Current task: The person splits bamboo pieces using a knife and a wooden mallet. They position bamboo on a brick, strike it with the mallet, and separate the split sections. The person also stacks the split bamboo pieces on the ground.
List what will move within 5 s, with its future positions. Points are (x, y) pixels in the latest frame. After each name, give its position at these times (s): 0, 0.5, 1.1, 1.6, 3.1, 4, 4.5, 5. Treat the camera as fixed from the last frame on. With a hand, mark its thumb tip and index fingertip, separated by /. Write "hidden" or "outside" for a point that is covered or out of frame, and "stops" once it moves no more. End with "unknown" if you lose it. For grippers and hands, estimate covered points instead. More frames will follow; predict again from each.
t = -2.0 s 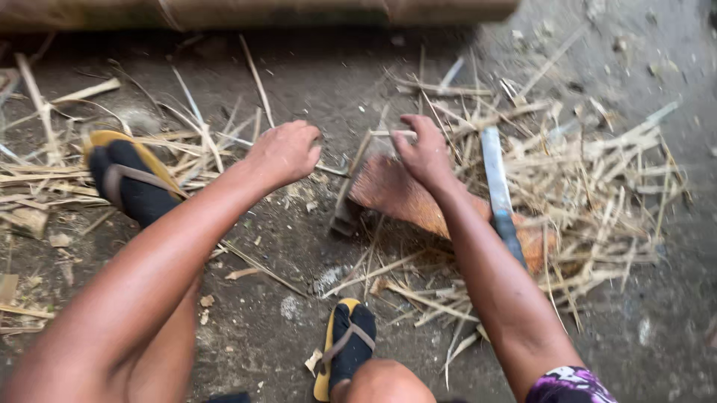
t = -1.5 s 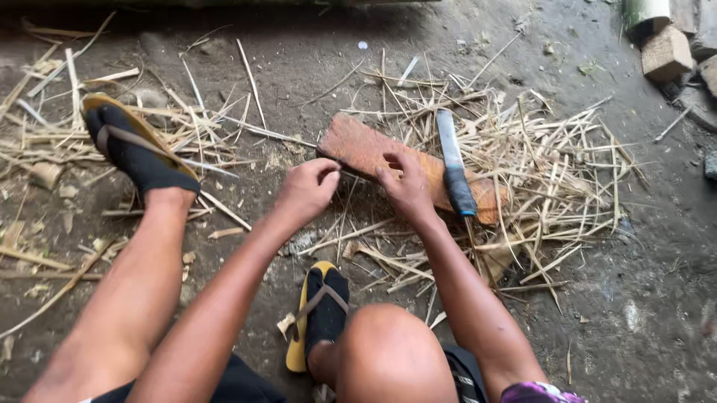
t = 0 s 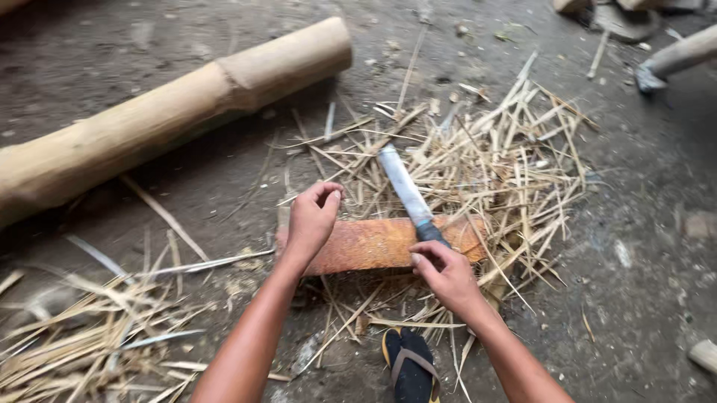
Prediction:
knife with black and blue handle: (414, 204) (451, 175) (452, 173) (469, 165) (551, 232) (569, 349) stops
long green and tan bamboo pole: (146, 129) (146, 129) (165, 142) (207, 159) (217, 228) (169, 195) (169, 219) (146, 235)
reddish brick-like block: (379, 244) (379, 244) (379, 244) (379, 244) (379, 244) (372, 154) (370, 192) (370, 192)
left hand: (343, 189)/(348, 185) (362, 129)/(365, 124) (394, 112)/(393, 100) (387, 173)/(385, 168) (381, 338)/(377, 332) (358, 152)/(353, 154) (250, 235)/(227, 231) (163, 267)/(200, 242)
right hand: (420, 259)/(418, 251) (458, 224)/(471, 211) (457, 211)/(464, 206) (467, 206)/(466, 202) (509, 249)/(545, 251) (400, 208)/(417, 160) (328, 321)/(332, 257) outside/(330, 315)

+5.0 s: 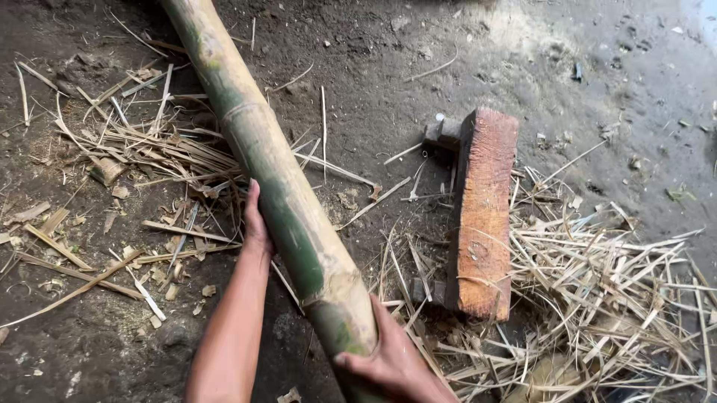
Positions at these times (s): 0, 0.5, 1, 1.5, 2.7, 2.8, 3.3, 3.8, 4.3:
long green and tan bamboo pole: (258, 151) (275, 174) (381, 202) (364, 197) (427, 252) stops
left hand: (247, 186)/(276, 183) (251, 202)/(301, 182) (376, 253)/(334, 132) (287, 202)/(320, 140) (402, 313)/(403, 302) (401, 362)/(402, 354) outside outside outside
right hand: (340, 366)/(365, 297) outside/(361, 342) (510, 182)/(497, 116) (425, 280)/(420, 281) (430, 334)/(446, 299) outside/(427, 376) outside outside outside

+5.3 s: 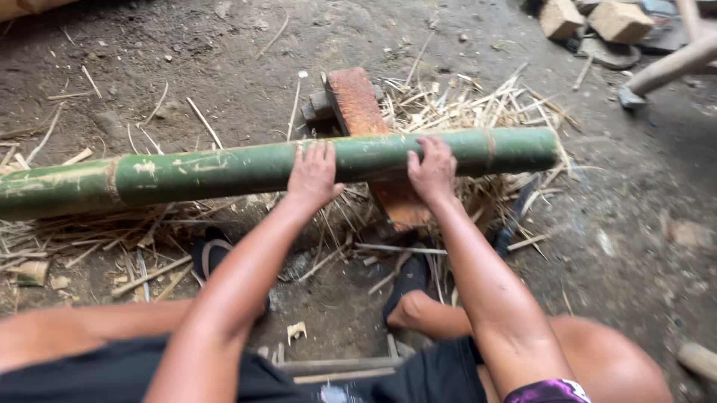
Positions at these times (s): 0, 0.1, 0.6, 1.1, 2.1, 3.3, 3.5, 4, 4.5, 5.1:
knife with black and blue handle: (516, 213) (516, 213) (516, 213) (516, 213) (516, 213) (516, 213) (516, 213) (473, 204) (572, 239) (494, 162)
long green and tan bamboo pole: (263, 168) (271, 160) (280, 89) (239, 127) (208, 132) (217, 167) (205, 164) (214, 188) stops
left hand: (340, 192)/(330, 147) (337, 184)/(336, 130) (344, 61)/(325, 84) (257, 119)/(243, 133) (307, 104)/(284, 82) (321, 136)/(295, 118) (325, 137)/(294, 108) (398, 227)/(396, 210) (537, 258)/(587, 214) (497, 166)/(510, 136)
right hand: (411, 154)/(418, 142) (415, 142)/(426, 124) (398, 62)/(411, 74) (322, 102)/(333, 91) (441, 103)/(446, 104) (456, 145)/(459, 142) (452, 190)/(456, 186) (439, 255)/(467, 242) (613, 228)/(574, 237) (418, 238)/(448, 223)

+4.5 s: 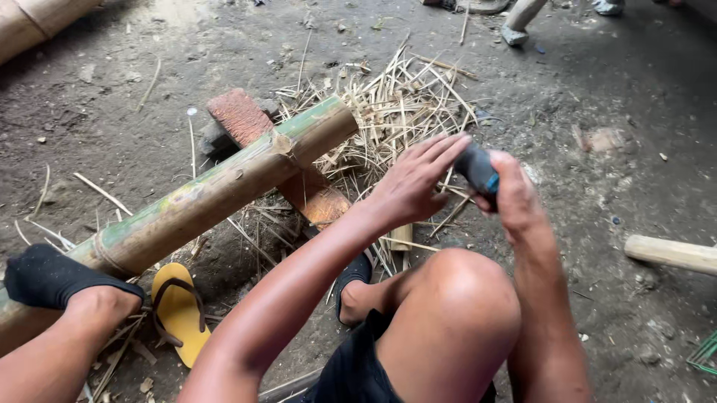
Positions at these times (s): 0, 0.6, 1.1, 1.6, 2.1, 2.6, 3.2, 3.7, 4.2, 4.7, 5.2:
knife with black and blue handle: (475, 170) (365, 115) (351, 115) (351, 120) (357, 119) (351, 112) (352, 100) (337, 110) (305, 132) (318, 154) (307, 169)
short bamboo mallet: (401, 224) (401, 224) (401, 224) (401, 224) (401, 224) (418, 189) (403, 97) (467, 56) (425, 144) (395, 149) (458, 124)
left hand: (446, 193)/(465, 136) (383, 118)/(382, 88) (369, 126)/(364, 93) (372, 125)/(363, 93) (379, 125)/(370, 91) (374, 122)/(364, 87) (379, 99)/(363, 65) (362, 109)/(342, 73) (333, 134)/(312, 103) (334, 155)/(319, 128) (325, 169)/(307, 143)
right hand: (502, 148)/(479, 168) (382, 226)/(407, 206) (403, 187)/(399, 198) (388, 224)/(386, 232) (424, 141)/(426, 147) (404, 220)/(440, 205) (403, 128)/(422, 77) outside (469, 102)/(435, 66) (407, 134)/(424, 97) (487, 97)/(521, 80)

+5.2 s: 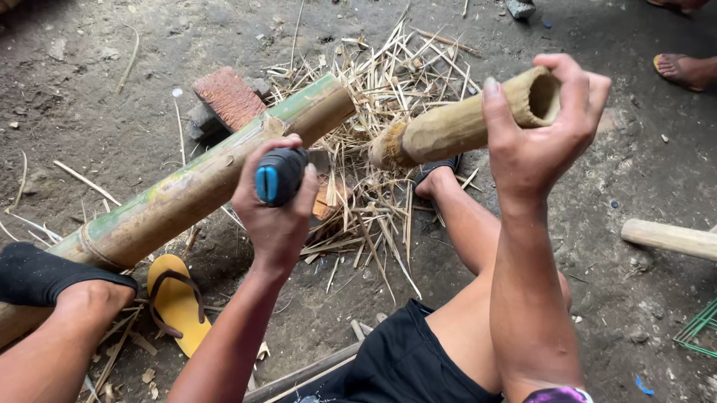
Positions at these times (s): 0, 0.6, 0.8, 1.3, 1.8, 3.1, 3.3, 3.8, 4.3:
knife with black and blue handle: (291, 171) (308, 131) (311, 124) (352, 121) (363, 133) outside outside outside outside
short bamboo mallet: (459, 125) (437, 88) (419, 91) (422, 115) (429, 109) (391, 20) (390, 12) (391, 18) (398, 24)
left hand: (313, 169)/(292, 140) (323, 123)/(300, 99) (325, 123)/(301, 98) (371, 124)/(349, 94) (377, 132)/(374, 105) outside outside outside outside
right hand: (494, 90)/(533, 71) (469, 86)/(509, 62) (433, 162)/(442, 128) (434, 170)/(452, 138) (432, 171)/(450, 136) (384, 120)/(396, 96) (379, 113)/(390, 98) (377, 114)/(391, 101) (378, 112)/(395, 101)

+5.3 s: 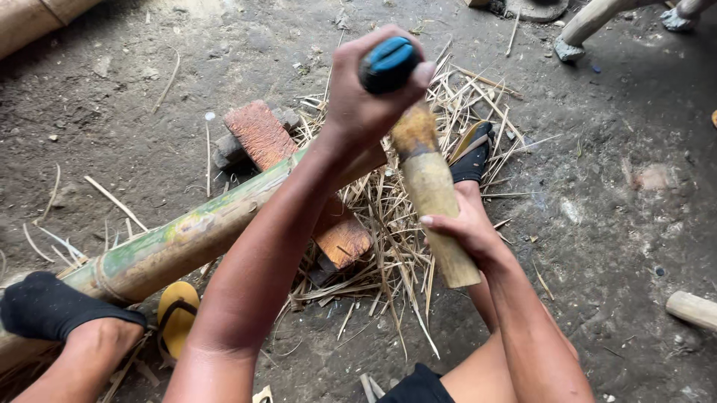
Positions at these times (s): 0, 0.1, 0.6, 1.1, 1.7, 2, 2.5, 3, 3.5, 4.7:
knife with black and blue handle: (388, 69) (341, 109) (312, 159) (272, 201) (275, 179) (278, 166) (225, 220) (220, 149) (243, 141) (166, 199)
short bamboo mallet: (429, 185) (458, 167) (367, 206) outside (677, 165) (353, 220) (651, 143) (552, 151) (324, 199) (414, 175)
left hand: (422, 74)/(414, 73) (354, 72)/(354, 68) (307, 121)/(307, 119) (227, 183)/(236, 180) (250, 154)/(268, 145) (260, 118)/(255, 121) (148, 212)/(169, 200) (188, 107)/(185, 97) (246, 93)/(217, 88) (112, 172)/(121, 166)
right hand: (431, 223)/(450, 198) (465, 224)/(461, 198) (392, 224)/(391, 197) (656, 153)/(646, 129) (657, 210)/(625, 190) (406, 192)/(395, 185) (612, 129)/(574, 119) (544, 211)/(507, 203) (337, 239)/(336, 234) (324, 230)/(315, 229)

